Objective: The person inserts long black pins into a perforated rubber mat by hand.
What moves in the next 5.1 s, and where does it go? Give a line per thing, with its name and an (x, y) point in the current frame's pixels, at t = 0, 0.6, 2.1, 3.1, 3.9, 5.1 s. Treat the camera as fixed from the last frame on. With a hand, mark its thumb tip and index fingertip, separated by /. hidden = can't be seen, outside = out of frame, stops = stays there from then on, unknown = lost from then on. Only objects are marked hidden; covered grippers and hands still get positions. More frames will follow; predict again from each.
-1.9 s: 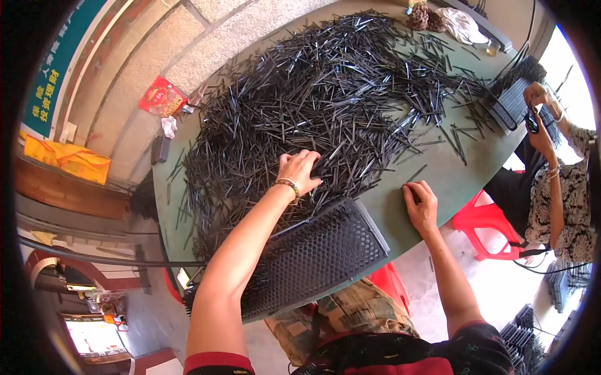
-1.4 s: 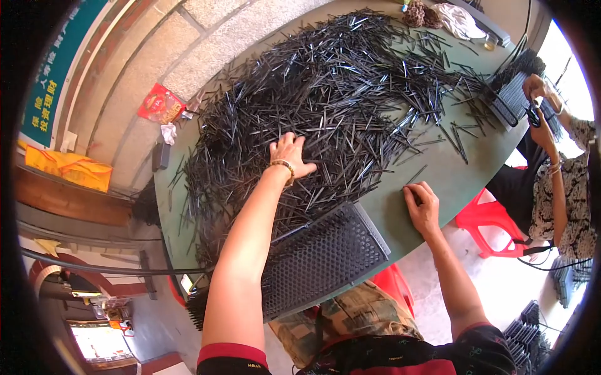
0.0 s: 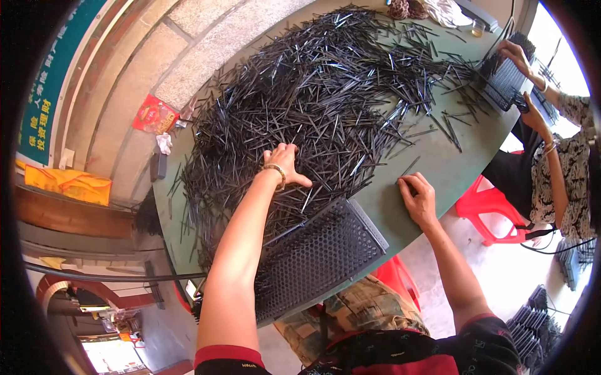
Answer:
bundle of long black pins: hidden (286, 164) (291, 127) (292, 135) (286, 133) (283, 135)
left hand: (309, 186)/(293, 149) (304, 183)/(290, 163) (301, 110)/(281, 103) (290, 118)/(285, 114) (276, 110)/(262, 103) (299, 123)/(272, 113)
right hand: (403, 182)/(404, 180) (402, 181)/(403, 180) (334, 121)/(316, 120) (327, 125)/(315, 125) (324, 119)/(300, 125) (327, 118)/(303, 122)

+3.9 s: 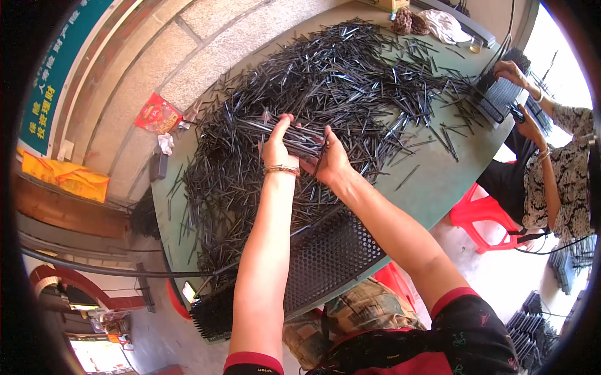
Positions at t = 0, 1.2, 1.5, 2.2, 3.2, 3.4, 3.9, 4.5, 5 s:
bundle of long black pins: (293, 140) (291, 141) (297, 125) (309, 133) (344, 152) (380, 191) (370, 269) (336, 317) (325, 317)
long black pin: hidden hidden hidden hidden hidden hidden (385, 237) (348, 292) (292, 262)
left hand: (286, 116)/(271, 109) (309, 129)/(282, 119) (321, 119)/(283, 106) (313, 119)/(306, 115) (337, 121)/(342, 116) (390, 160)/(397, 155) (379, 267)/(387, 248) (346, 321)/(354, 301) (329, 312)/(332, 297)
right hand: (329, 128)/(306, 133) (333, 126)/(310, 130) (321, 119)/(312, 122) (335, 122)/(319, 125) (399, 129)/(382, 132) (417, 137)/(383, 145) (399, 217)/(382, 217) (353, 278)/(347, 277) (293, 253)/(289, 250)

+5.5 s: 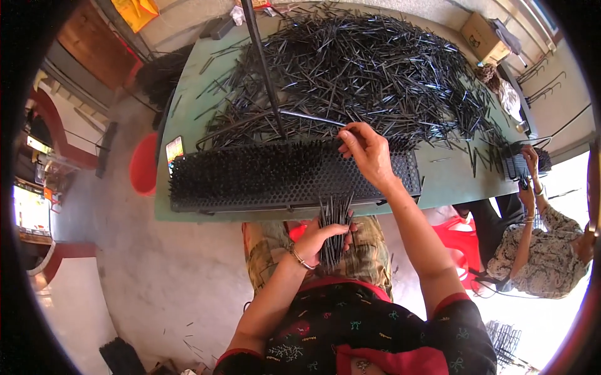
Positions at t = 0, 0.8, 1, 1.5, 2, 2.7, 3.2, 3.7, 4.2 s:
long black pin: hidden hidden hidden hidden hidden hidden hidden (341, 184) (317, 152)
left hand: (345, 226)/(350, 217) (350, 228)/(353, 221) (349, 228)/(352, 223) (346, 227)/(353, 224) (349, 231)/(352, 221) (345, 233)/(348, 221) (348, 231)/(348, 222) (347, 240)/(352, 225) (341, 226)/(347, 221)
right hand: (345, 134)/(343, 131) (339, 138)/(347, 134) (340, 138)/(348, 134) (341, 137)/(345, 133) (334, 141)/(339, 136) (329, 148)/(335, 140) (333, 149)/(335, 141) (346, 156)/(344, 161) (324, 157)/(324, 148)

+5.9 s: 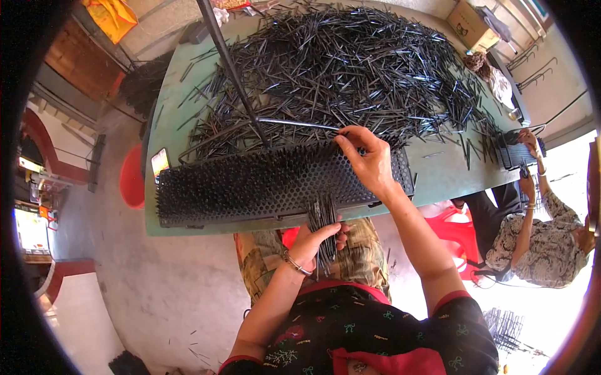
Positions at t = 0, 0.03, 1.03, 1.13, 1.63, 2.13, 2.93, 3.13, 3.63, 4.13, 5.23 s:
long black pin: hidden hidden hidden hidden hidden hidden (355, 179) (357, 142) (346, 141) hidden hidden
left hand: (337, 225)/(340, 218) (336, 225)/(339, 218) (333, 218)/(337, 214) (333, 213)/(337, 210) (343, 221)/(346, 217) (338, 226)/(342, 222) (343, 226)/(348, 218) (342, 225)/(347, 219) (339, 224)/(344, 221) (338, 224)/(342, 220) (345, 229)/(347, 216)
right hand: (340, 140)/(342, 133) (341, 140)/(343, 132) (347, 198)/(339, 185) (353, 252)/(338, 239) (376, 198)/(378, 188) (347, 148)/(345, 140) (367, 156)/(360, 149) (362, 139)/(362, 123) (351, 141)/(352, 128) (349, 155)/(347, 145) (351, 193)/(347, 193)

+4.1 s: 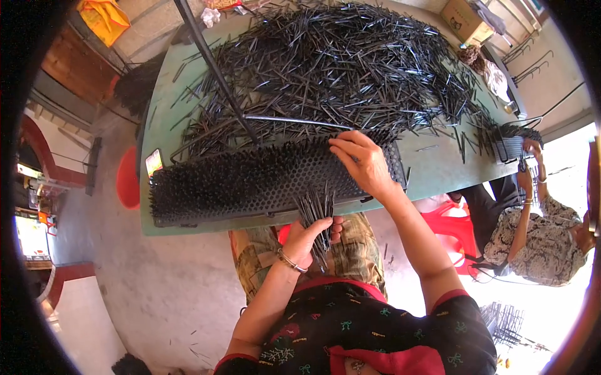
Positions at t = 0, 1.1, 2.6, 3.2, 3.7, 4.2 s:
long black pin: hidden hidden hidden hidden (334, 205) (365, 158)
left hand: (328, 220)/(333, 216) (335, 225)/(338, 212) (340, 222)/(345, 214) (336, 221)/(343, 216) (331, 219)/(338, 210) (335, 216)/(341, 210)
right hand: (338, 150)/(335, 140) (340, 189)/(336, 188) (353, 141)/(351, 135) (343, 143)/(342, 133) (340, 189)/(341, 184) (374, 142)/(375, 138)

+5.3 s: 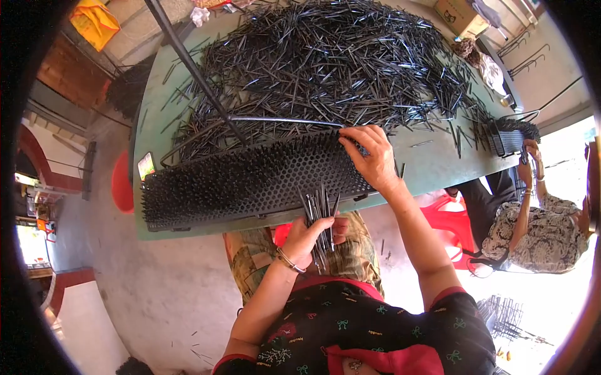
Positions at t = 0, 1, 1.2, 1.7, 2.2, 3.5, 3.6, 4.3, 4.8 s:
bundle of long black pins: (320, 223) (324, 218) (324, 219) (324, 218) (330, 223) (334, 221) (337, 221) (336, 221) (333, 217)
long black pin: hidden hidden hidden (345, 208) (369, 132) hidden hidden hidden hidden
long black pin: hidden hidden hidden hidden hidden (346, 202) (349, 200) (373, 132) hidden
left hand: (330, 218)/(337, 213) (336, 213)/(341, 207) (336, 214)/(341, 210) (337, 216)/(341, 207) (342, 217)/(347, 212) (348, 219)/(350, 208) (351, 221)/(353, 211) (347, 218)/(353, 212) (345, 217)/(352, 211)
right hand: (347, 141)/(347, 131) (357, 189)/(355, 184) (361, 197)/(358, 194) (351, 195)/(349, 195) (378, 126)/(377, 120) (348, 185)/(345, 181) (353, 182)/(349, 180) (378, 130)/(380, 118) (354, 177)/(354, 168)

